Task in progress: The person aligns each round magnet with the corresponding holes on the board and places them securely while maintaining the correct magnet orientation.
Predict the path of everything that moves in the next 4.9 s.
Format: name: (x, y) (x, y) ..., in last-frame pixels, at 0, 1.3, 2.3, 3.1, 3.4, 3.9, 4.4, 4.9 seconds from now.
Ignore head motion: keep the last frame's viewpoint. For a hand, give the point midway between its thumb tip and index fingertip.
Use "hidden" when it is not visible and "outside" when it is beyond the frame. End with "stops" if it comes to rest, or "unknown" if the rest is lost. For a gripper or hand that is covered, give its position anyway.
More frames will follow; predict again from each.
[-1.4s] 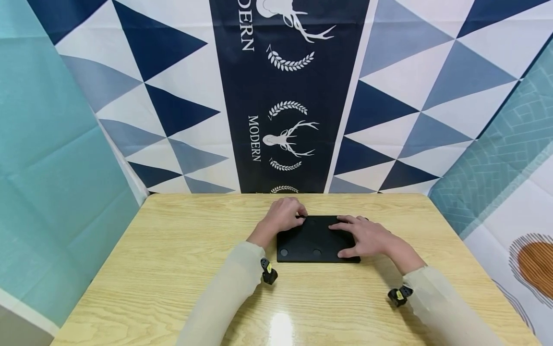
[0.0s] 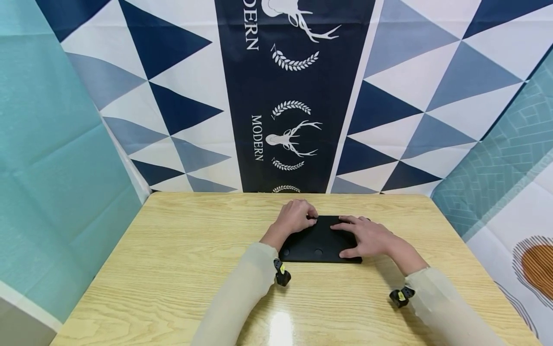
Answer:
left hand: (325, 219) (327, 222) (326, 222) (327, 223) (326, 223) (326, 221) (321, 222) (313, 220)

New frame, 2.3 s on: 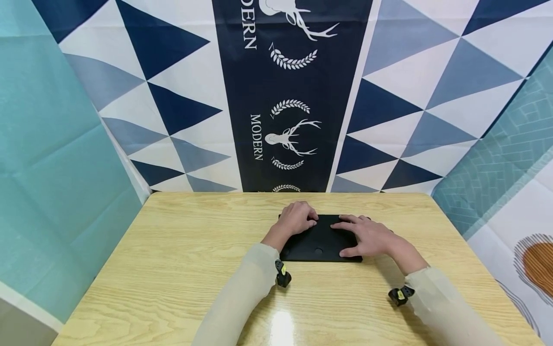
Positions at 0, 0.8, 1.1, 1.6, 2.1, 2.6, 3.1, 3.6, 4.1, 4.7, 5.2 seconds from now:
left hand: (326, 221) (327, 222) (326, 222) (326, 220) (321, 221) (313, 219) (305, 218) (298, 218) (295, 223) (299, 231) (299, 234)
right hand: (343, 240) (344, 241) (344, 241) (346, 237) (348, 235) (349, 233) (356, 234) (360, 235) (362, 232) (363, 228) (365, 228)

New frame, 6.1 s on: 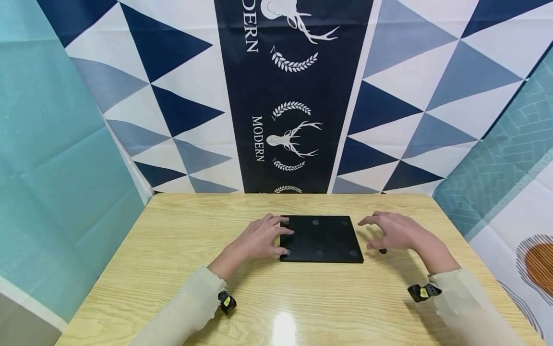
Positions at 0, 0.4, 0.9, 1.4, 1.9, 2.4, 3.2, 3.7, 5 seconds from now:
right hand: (371, 237) (375, 241) (380, 246) (383, 249) (385, 252) (390, 253) stops

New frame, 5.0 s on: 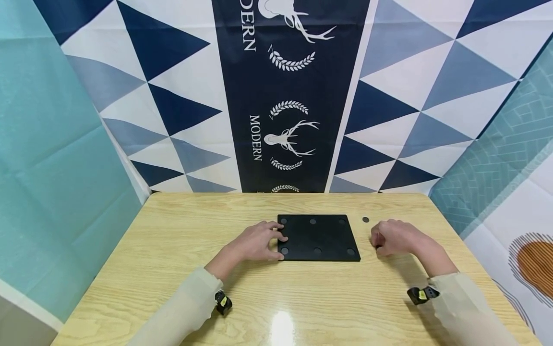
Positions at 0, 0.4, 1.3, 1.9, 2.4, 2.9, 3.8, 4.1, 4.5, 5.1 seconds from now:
round dark gray magnet: (379, 247) (378, 245) (377, 240) (374, 240) (368, 241) (364, 241) (356, 238) (354, 239) (350, 240) (345, 241)
right hand: (388, 251) (387, 250) (386, 242) (383, 244) (377, 245) (374, 243) (365, 242) (363, 242) (358, 243) (353, 244)

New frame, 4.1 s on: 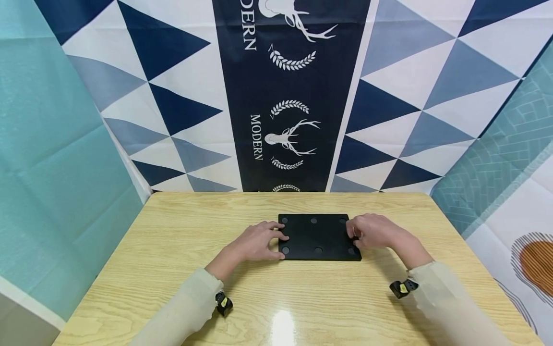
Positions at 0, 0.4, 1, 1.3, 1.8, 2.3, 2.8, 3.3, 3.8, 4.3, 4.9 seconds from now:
round dark gray magnet: (355, 238) (351, 240) (346, 241) (343, 241) (336, 241) (329, 243) (324, 243) (321, 244) (320, 247) stops
right hand: (364, 242) (359, 243) (354, 244) (351, 243) (345, 244) (338, 245) (332, 247) (329, 247) (327, 252) stops

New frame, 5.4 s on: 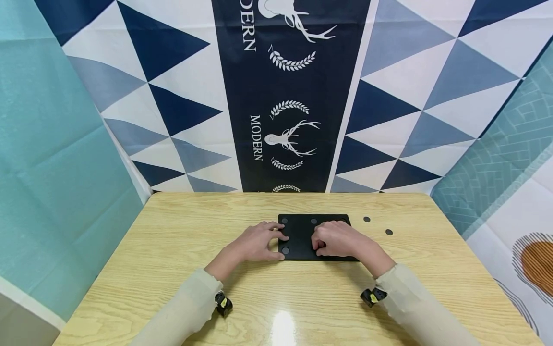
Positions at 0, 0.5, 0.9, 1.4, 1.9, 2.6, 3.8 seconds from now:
right hand: (326, 255) (328, 254) (328, 250) (331, 248) (337, 244) (346, 239) (363, 227)

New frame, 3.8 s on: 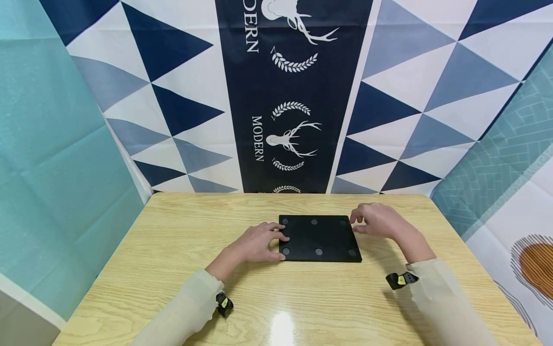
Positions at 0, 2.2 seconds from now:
right hand: (363, 228) (371, 217)

